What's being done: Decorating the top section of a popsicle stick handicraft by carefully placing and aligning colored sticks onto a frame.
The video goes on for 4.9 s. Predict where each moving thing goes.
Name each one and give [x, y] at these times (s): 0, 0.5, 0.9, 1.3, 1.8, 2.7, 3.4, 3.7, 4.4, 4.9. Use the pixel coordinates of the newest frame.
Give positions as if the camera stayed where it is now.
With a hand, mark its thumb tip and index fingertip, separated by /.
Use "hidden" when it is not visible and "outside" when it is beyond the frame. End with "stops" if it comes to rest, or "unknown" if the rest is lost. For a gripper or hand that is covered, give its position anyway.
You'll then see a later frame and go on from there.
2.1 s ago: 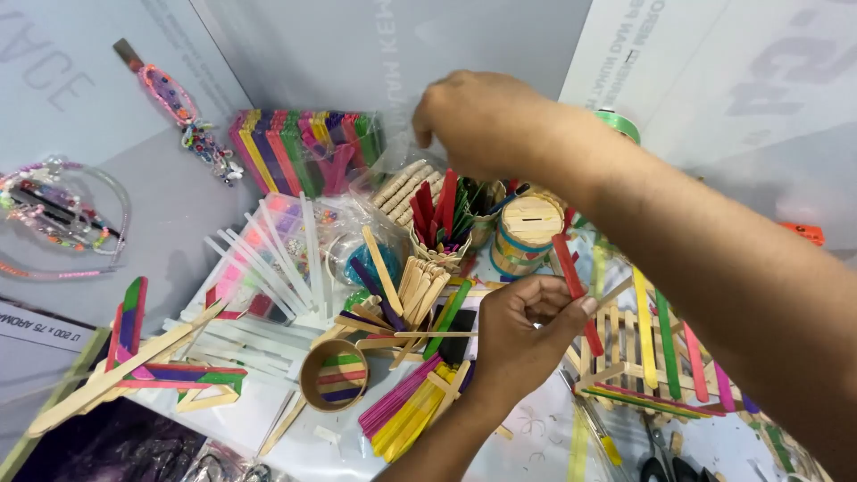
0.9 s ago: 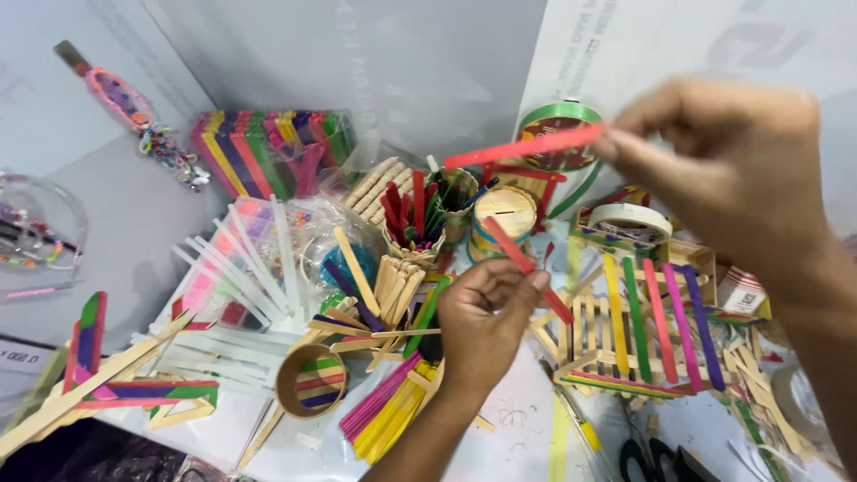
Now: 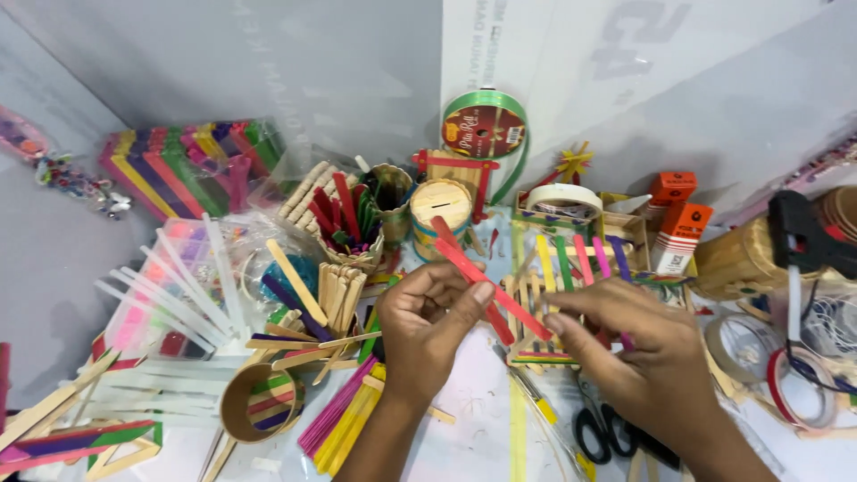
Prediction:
dark red popsicle stick: [473, 280] [508, 287] [516, 293] [515, 295] [491, 279] [460, 250] [476, 270] [476, 268] [473, 236] [466, 224]
pinkish-red popsicle stick: [493, 289] [522, 291] [528, 294] [528, 296] [519, 232] [346, 166] [545, 218] [490, 207] [449, 242] [454, 210]
left hand: [488, 286]/[477, 294] [531, 310]/[522, 293] [537, 315]/[529, 298] [537, 317]/[529, 297] [498, 285]/[495, 260] [454, 271]/[466, 254] [467, 305]/[467, 295] [484, 294]/[477, 301] [464, 258]/[464, 253] [439, 249]/[436, 240]
right hand: [549, 320]/[542, 305] [537, 339]/[532, 336] [541, 337]/[535, 340] [544, 341]/[535, 343] [571, 282]/[562, 277] [390, 143]/[382, 148] [620, 203]/[608, 187] [546, 183]/[540, 181] [504, 223]/[496, 224] [500, 198]/[504, 206]

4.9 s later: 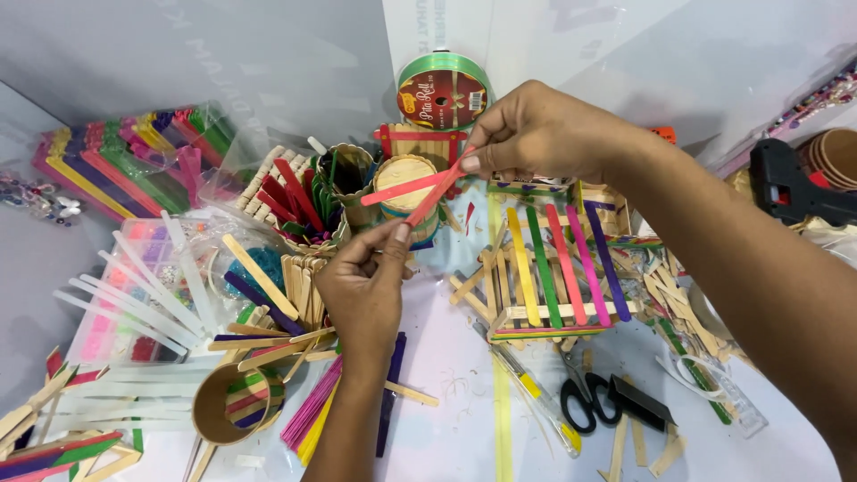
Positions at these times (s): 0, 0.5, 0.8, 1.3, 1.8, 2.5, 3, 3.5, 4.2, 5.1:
dark red popsicle stick: [431, 199] [425, 183] [420, 175] [418, 183] [426, 178] stops
pinkish-red popsicle stick: [414, 186] [439, 169] [516, 141] [665, 191] [685, 244] [586, 314] [571, 305] [623, 304] [736, 271] [694, 294]
popsicle stick frame with colored slats: [552, 274] [552, 274] [552, 274] [552, 274] [552, 274] [552, 274] [564, 275] [548, 264] [528, 264] [484, 331]
left hand: [401, 229]/[400, 219] [384, 223]/[375, 211] [389, 218]/[383, 214] [400, 216]/[381, 198] [431, 257]/[436, 269] [527, 304]/[526, 300] [520, 294]/[527, 272] [500, 275]/[510, 265] [465, 257]/[485, 265] [440, 260]/[453, 259]
right hand: [461, 169]/[467, 177] [484, 154]/[479, 161] [570, 138]/[566, 130] [740, 224]/[731, 210] [755, 303]/[754, 273] [668, 305]/[666, 299] [640, 303]/[642, 296] [692, 303]/[690, 296] [765, 273]/[764, 265] [742, 288]/[736, 277]

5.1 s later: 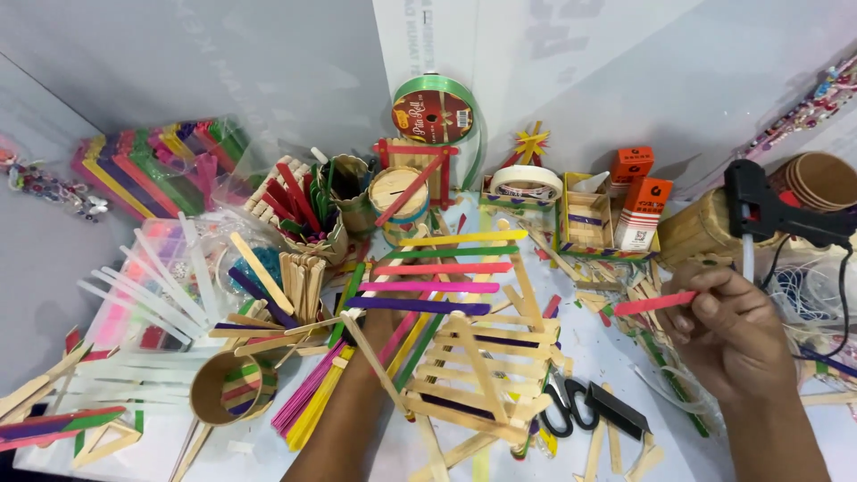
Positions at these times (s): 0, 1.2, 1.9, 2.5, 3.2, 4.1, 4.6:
pinkish-red popsicle stick: [656, 304] [629, 357] [719, 359] [650, 412] [641, 394] [631, 381] [624, 370]
popsicle stick frame with colored slats: [462, 335] [489, 317] [496, 306] [505, 321] [535, 281] [546, 268] [569, 251]
left hand: [418, 263]/[433, 264] [448, 268]/[446, 241] [427, 266]/[438, 243] [451, 283]/[448, 253] [438, 270]/[448, 236] [468, 266]/[478, 264] [522, 308]/[516, 278]
right hand: [699, 299]/[694, 289] [685, 335]/[677, 320] [696, 305]/[685, 299] [589, 332]/[556, 338] [605, 316]/[628, 334] [606, 335]/[614, 346] [604, 318]/[627, 333]

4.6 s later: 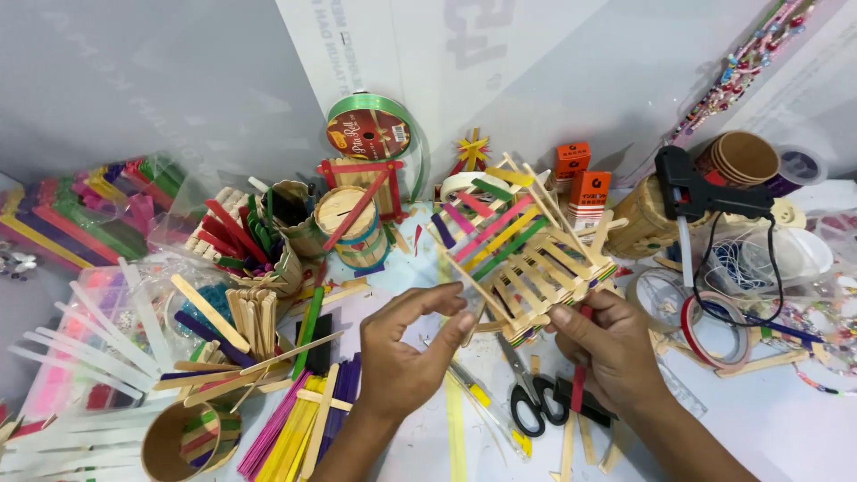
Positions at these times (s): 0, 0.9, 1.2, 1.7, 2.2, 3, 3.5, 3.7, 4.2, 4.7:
pinkish-red popsicle stick: [581, 361] [571, 366] [571, 367] [571, 373] [632, 377] [538, 336] [512, 333] [487, 336] [472, 328] [468, 316]
popsicle stick frame with colored slats: [520, 250] [502, 260] [502, 260] [501, 252] [473, 259] stops
left hand: [469, 316]/[462, 286] [469, 309]/[467, 303] [468, 309]/[464, 304] [455, 300]/[456, 297] [453, 303]/[449, 285] [428, 313]/[430, 298] [416, 337]/[421, 325] [441, 349]/[445, 334] [421, 332]/[431, 324] [415, 321]/[424, 299]
right hand: [557, 312]/[581, 325] [536, 329]/[553, 339] [536, 328]/[561, 343] [525, 329]/[512, 345] [603, 320]/[561, 308] [571, 319]/[550, 296] [540, 330]/[534, 309] [527, 333]/[526, 312] [523, 333]/[517, 323] [518, 323]/[515, 317]

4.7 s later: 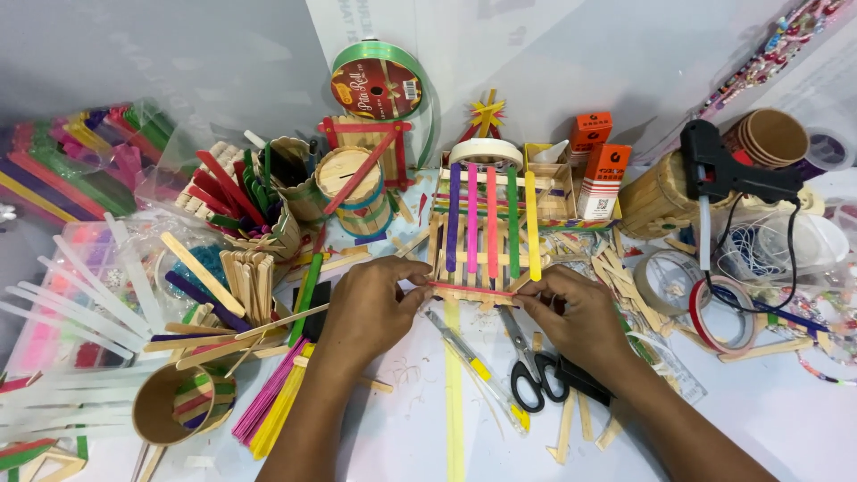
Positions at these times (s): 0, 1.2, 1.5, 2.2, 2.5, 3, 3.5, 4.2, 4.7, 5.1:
pinkish-red popsicle stick: [474, 289] [475, 285] [475, 285] [487, 287] [493, 293] [508, 297] [516, 291] [517, 291] [506, 294] [504, 305]
popsicle stick frame with colored slats: [483, 233] [483, 233] [479, 231] [490, 231] [496, 235] [506, 247] [515, 244] [513, 243] [511, 246] [508, 251]
left hand: [419, 292]/[429, 269] [422, 287]/[432, 275] [424, 288]/[432, 274] [436, 291]/[443, 282] [442, 296]/[448, 290] [456, 297]/[458, 279] [469, 320]/[481, 281] [471, 316]/[480, 286] [468, 300]/[476, 268] [462, 292]/[466, 279]
right hand: [524, 299]/[522, 293] [523, 294]/[520, 287] [519, 293]/[521, 283] [527, 287]/[533, 284] [543, 298]/[539, 291] [558, 303]/[554, 296] [568, 301]/[561, 293] [571, 297]/[562, 293] [566, 301]/[560, 294] [560, 311]/[555, 304]

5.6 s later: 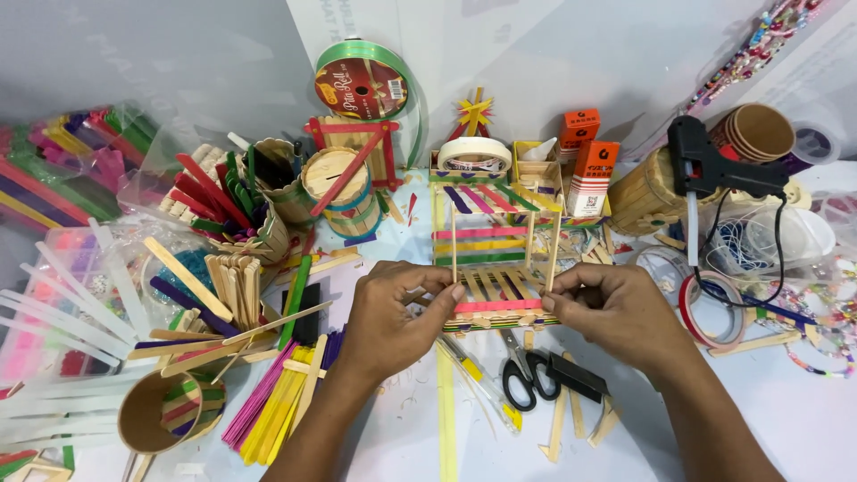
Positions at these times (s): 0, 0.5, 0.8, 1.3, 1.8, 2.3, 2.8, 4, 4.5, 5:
pinkish-red popsicle stick: [498, 305] [491, 312] [497, 313] [503, 306] [495, 308] [499, 304] [502, 306] [500, 316] [508, 342] [500, 298]
popsicle stick frame with colored slats: [494, 256] [490, 258] [490, 259] [492, 254] [491, 259] [498, 251] [496, 250] [490, 241] [475, 223] [493, 224]
left hand: [459, 292]/[464, 288] [449, 298]/[457, 287] [457, 314]/[464, 293] [450, 305]/[454, 283] [451, 300]/[456, 272] [452, 296]/[457, 264] [452, 307]/[458, 275] [452, 283]/[459, 275] [452, 285]/[451, 275] [459, 292]/[456, 281]
right hand: [552, 309]/[549, 302] [546, 312]/[545, 307] [547, 313]/[546, 305] [560, 298]/[544, 297] [555, 312]/[546, 305] [559, 311]/[550, 302] [559, 312]/[551, 303] [564, 300]/[552, 295] [561, 324]/[560, 331] [554, 288]/[557, 285]

